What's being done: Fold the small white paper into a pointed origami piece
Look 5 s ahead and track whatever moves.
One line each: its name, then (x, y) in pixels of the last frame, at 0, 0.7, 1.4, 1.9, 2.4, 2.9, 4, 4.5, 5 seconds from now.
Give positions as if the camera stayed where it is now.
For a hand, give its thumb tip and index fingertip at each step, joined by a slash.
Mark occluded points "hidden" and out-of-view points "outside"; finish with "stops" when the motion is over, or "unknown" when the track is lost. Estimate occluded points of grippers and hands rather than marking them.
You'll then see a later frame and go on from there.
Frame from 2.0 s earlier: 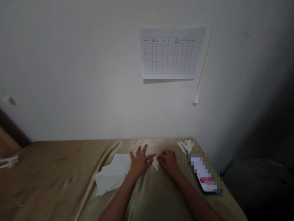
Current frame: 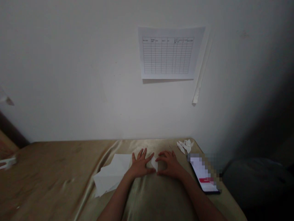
left hand: (155, 172)/(154, 154) (151, 164)/(154, 157) (155, 167)/(155, 163) (155, 167)/(155, 165) (155, 167)/(154, 165) (155, 166)/(154, 164) (155, 165)/(154, 165) (154, 165)/(154, 164) (155, 165)/(155, 161)
right hand: (158, 176)/(156, 162) (161, 162)/(159, 162) (158, 166)/(157, 164) (159, 165)/(158, 166) (160, 163)/(159, 165) (158, 165)/(158, 165) (159, 163)/(159, 163) stops

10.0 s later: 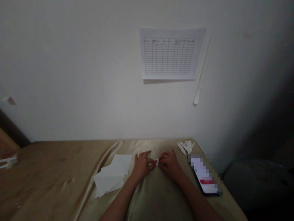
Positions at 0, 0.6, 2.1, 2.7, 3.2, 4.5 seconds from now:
left hand: (155, 166)/(156, 163) (156, 163)/(155, 163) (155, 164)/(156, 162) (152, 165)/(155, 161) (152, 164)/(155, 161) (152, 165)/(154, 157)
right hand: (159, 164)/(157, 165) (160, 162)/(159, 163) (159, 161)/(160, 162) stops

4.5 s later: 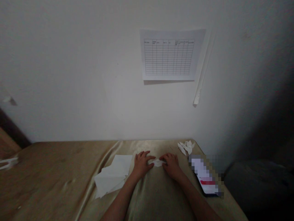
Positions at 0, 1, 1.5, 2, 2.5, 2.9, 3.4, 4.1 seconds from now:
left hand: (152, 165)/(155, 158) (154, 162)/(156, 155) (155, 165)/(157, 164) stops
right hand: (165, 164)/(160, 160) (162, 158)/(161, 159) (162, 163)/(159, 164) (162, 163)/(160, 164) (162, 163)/(160, 163) stops

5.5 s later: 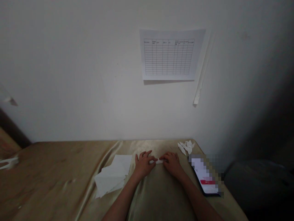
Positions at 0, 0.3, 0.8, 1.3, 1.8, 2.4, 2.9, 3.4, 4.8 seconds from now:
left hand: (155, 164)/(157, 161) (157, 163)/(157, 161) (154, 165)/(157, 160) (154, 163)/(156, 155) (156, 164)/(157, 159) stops
right hand: (165, 162)/(160, 160) (160, 161)/(160, 160) (164, 162)/(160, 157) (163, 162)/(161, 158) (162, 159)/(162, 160) (162, 162)/(158, 160) (160, 162)/(159, 163) (161, 159)/(160, 161) (159, 159)/(160, 160)

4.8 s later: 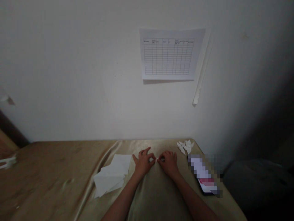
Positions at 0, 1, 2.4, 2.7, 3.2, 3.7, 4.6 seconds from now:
small white folded paper: (157, 159) (157, 159) (157, 160) (156, 160) (156, 156) (156, 152) (157, 153)
left hand: (154, 161)/(155, 160) (154, 162)/(155, 160) (152, 163)/(155, 159) (153, 161)/(155, 159) (152, 156)/(152, 151) (155, 157)/(157, 155) (155, 159)/(157, 157)

